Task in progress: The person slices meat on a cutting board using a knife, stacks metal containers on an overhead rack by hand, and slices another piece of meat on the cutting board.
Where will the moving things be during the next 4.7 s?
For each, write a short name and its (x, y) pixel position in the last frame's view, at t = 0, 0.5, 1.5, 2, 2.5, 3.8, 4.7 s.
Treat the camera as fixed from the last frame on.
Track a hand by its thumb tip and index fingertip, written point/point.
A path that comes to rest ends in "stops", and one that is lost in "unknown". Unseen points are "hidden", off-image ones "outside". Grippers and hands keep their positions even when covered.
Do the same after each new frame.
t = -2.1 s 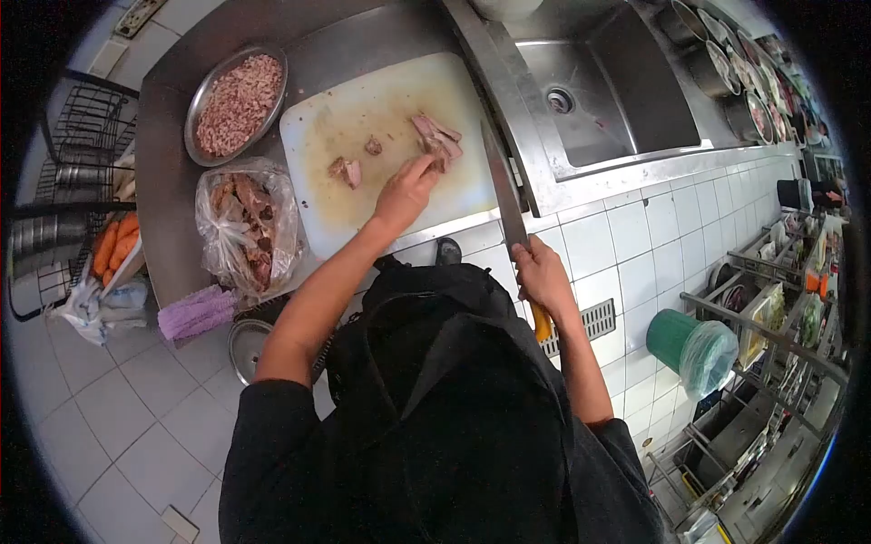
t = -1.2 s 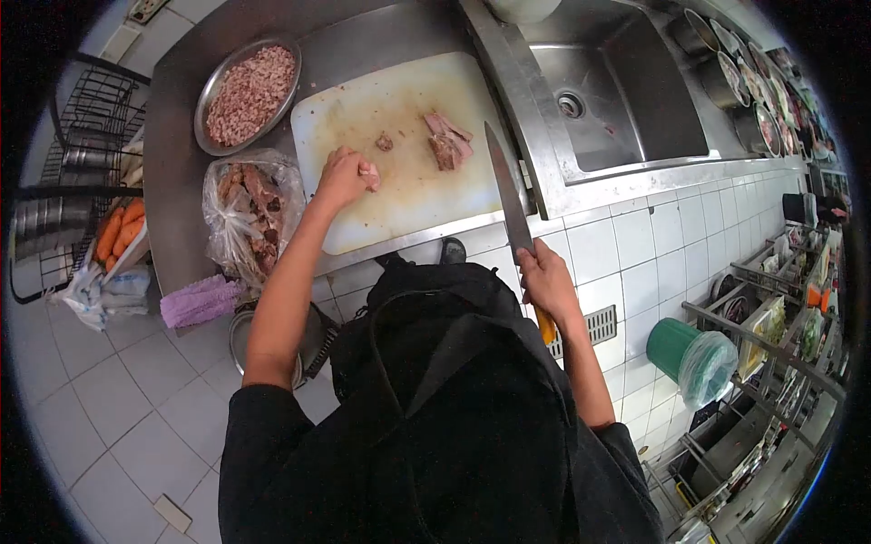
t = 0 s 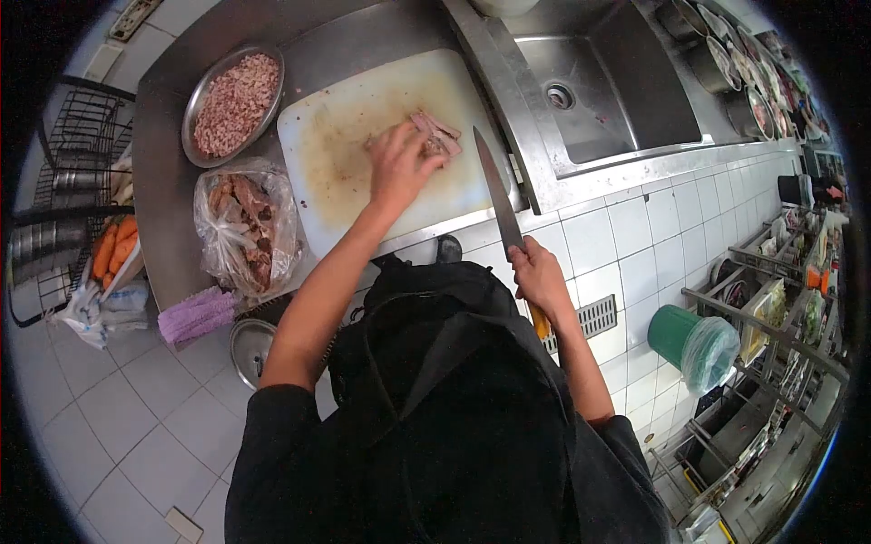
long knife with yellow handle: (509, 228) (515, 232) (512, 229) (439, 213) (500, 202) (460, 182) (437, 149)
large piece of cooked meat: (437, 136) (435, 135) (431, 142) (391, 158) stops
small chunk of cooked meat: (392, 147) (366, 160) stops
thin strip of cooked meat: hidden hidden hidden (364, 126) (439, 149) (432, 142) (430, 142)
left hand: (438, 161)/(427, 134) (448, 163)/(446, 153) (445, 137)/(451, 127) (348, 108)/(347, 99) (429, 125)/(430, 116) (424, 136)/(427, 132) (420, 137)/(422, 135)
right hand: (514, 249)/(517, 258) (520, 251)/(524, 263) (518, 251)/(522, 257) (448, 236)/(455, 231) (506, 226)/(514, 186) (465, 205)/(473, 193) (442, 173)/(450, 162)

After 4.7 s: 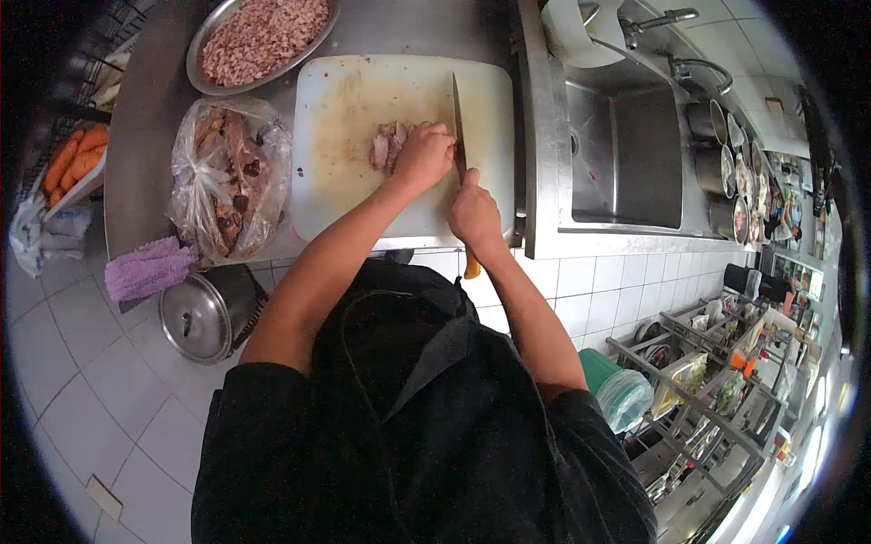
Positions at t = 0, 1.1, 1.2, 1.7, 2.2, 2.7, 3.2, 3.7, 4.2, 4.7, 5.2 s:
long knife with yellow handle: (463, 166) (465, 196) (465, 196) (469, 196) (464, 190) (454, 148) (453, 168) (454, 179) (450, 151) (440, 184) (457, 206)
large piece of cooked meat: (396, 146) (408, 149) (413, 149) (445, 155) (446, 158) (441, 155) (442, 158) (442, 156) (437, 151) (402, 153) (405, 161)
left hand: (448, 147)/(450, 145) (413, 183)/(417, 163) (422, 184)/(424, 163) (439, 156)/(439, 148) (439, 146)/(440, 143) (439, 145)/(440, 140) (437, 141)/(438, 138) (432, 141)/(432, 140) (433, 142)/(434, 141) (400, 171)/(401, 161) (408, 143)/(406, 134)
right hand: (459, 191)/(470, 183) (466, 219)/(475, 213) (466, 219)/(475, 213) (472, 215)/(480, 208) (466, 210)/(474, 201) (454, 174)/(465, 150) (450, 194)/(460, 178) (456, 197)/(464, 191) (447, 173)/(460, 154) (441, 209)/(451, 200) (460, 226)/(466, 229)

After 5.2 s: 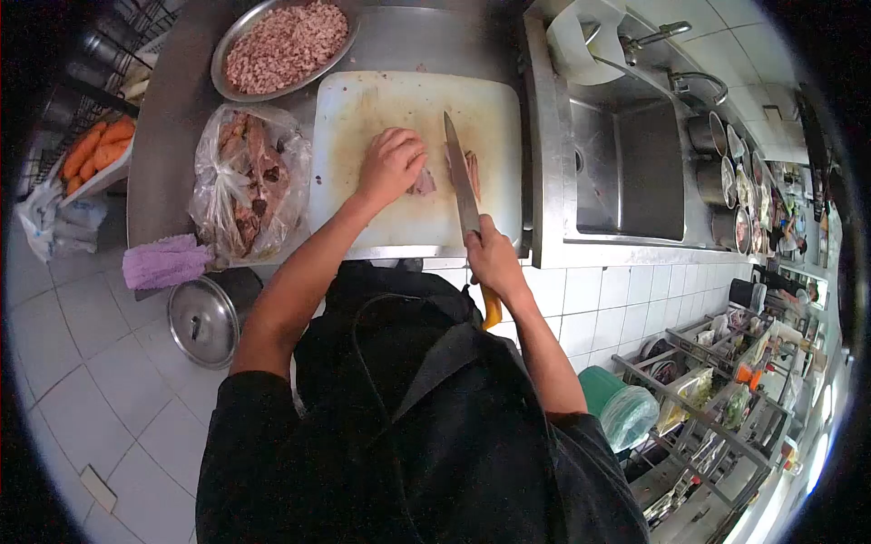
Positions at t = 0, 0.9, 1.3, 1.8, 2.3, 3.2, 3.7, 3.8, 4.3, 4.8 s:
long knife with yellow handle: (468, 215) (468, 250) (453, 260) (442, 213) (454, 178) (433, 229) (429, 178) (436, 180) (454, 223) (460, 261)
left hand: (422, 155)/(421, 147) (413, 180)/(413, 171) (414, 180)/(413, 170) (413, 179)/(415, 169) (422, 194)/(428, 172) (417, 158)/(417, 152) (416, 160)/(418, 151) (416, 161)/(418, 152) (428, 196)/(427, 186) (440, 176)/(438, 173)
right hand: (471, 234)/(476, 237) (477, 279)/(485, 274) (457, 292)/(467, 288) (441, 236)/(450, 232) (453, 195)/(463, 179) (432, 257)/(441, 254) (424, 202)/(435, 196) (434, 200)/(445, 195) (453, 243)/(464, 244) (458, 284)/(468, 283)

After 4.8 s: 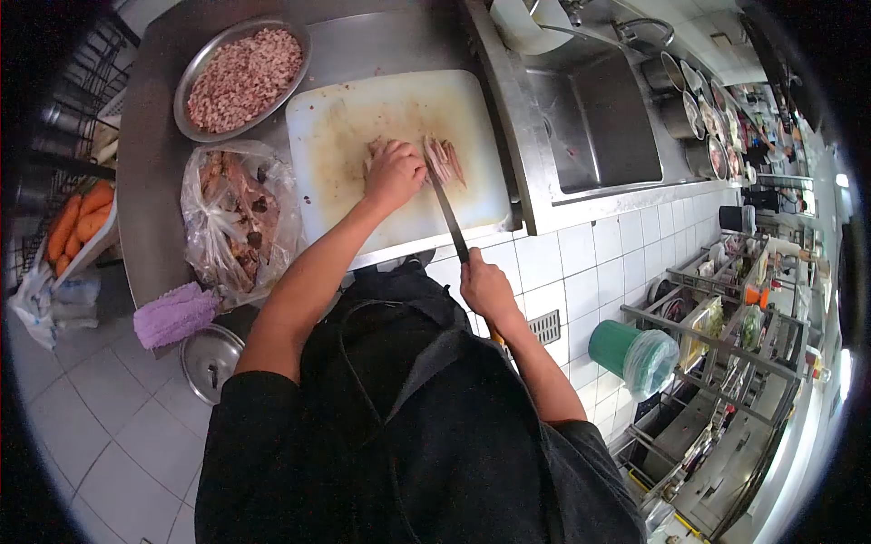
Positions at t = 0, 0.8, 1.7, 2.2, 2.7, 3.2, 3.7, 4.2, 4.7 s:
long knife with yellow handle: (460, 245) (461, 249) (443, 218) (455, 244) (447, 233) (451, 216) (450, 240) (446, 227) (446, 226)
left hand: (423, 170)/(419, 168) (410, 183)/(408, 177) (409, 182)/(408, 174) (404, 177)/(403, 171) stops
right hand: (464, 267)/(473, 264) (468, 268)/(475, 265) (452, 240)/(458, 231) (465, 266)/(472, 263) (461, 260)/(463, 253) (456, 237)/(463, 233) (459, 262)/(466, 257) (461, 253)/(463, 245) (454, 244)/(459, 236)

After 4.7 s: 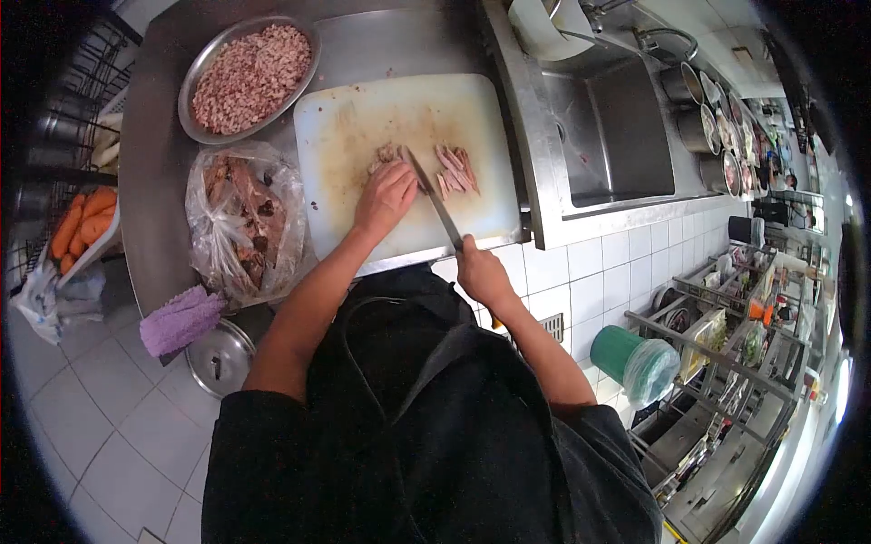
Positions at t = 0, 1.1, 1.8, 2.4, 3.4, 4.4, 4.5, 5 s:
long knife with yellow handle: (455, 237) (469, 248) (457, 244) (457, 243) (436, 187) (424, 167) (425, 161) (429, 199)
left hand: (414, 183)/(412, 176) (411, 176)/(408, 171) (416, 176)/(413, 172) (420, 180)/(418, 177) (416, 175)/(414, 171) (416, 178)/(416, 170) (415, 178)/(415, 171) (391, 175)/(390, 167)
right hand: (462, 256)/(467, 248) (472, 270)/(482, 266) (462, 267)/(471, 262) (461, 266)/(470, 263) (440, 203)/(446, 196) (425, 186)/(433, 180) (429, 177)/(437, 168) (432, 214)/(440, 211)

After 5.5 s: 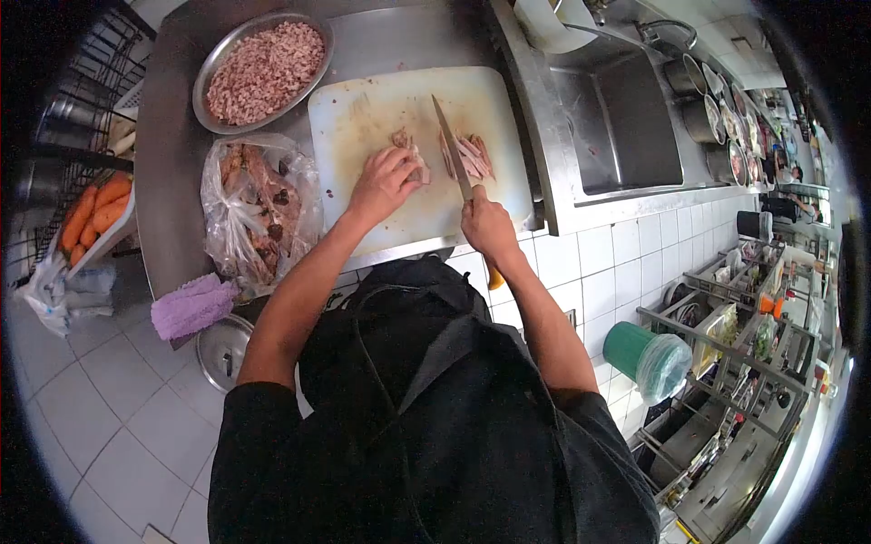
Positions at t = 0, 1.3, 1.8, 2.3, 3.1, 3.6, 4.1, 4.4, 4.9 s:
long knife with yellow handle: (464, 185) (431, 161) (424, 153) (426, 152) (426, 144) (424, 177) (422, 150) (425, 181) (421, 148)
left hand: (415, 185)/(415, 167) (415, 172)/(415, 161) (413, 170)/(412, 158) (413, 171)/(412, 160) (410, 167)/(407, 157) (406, 164)/(404, 154) stops
right hand: (466, 204)/(475, 201) (431, 177)/(437, 133) (425, 171)/(428, 126) (427, 173)/(431, 128) (424, 161)/(432, 119) (424, 205)/(431, 154) (418, 160)/(425, 113) (425, 206)/(433, 154) (415, 164)/(428, 119)

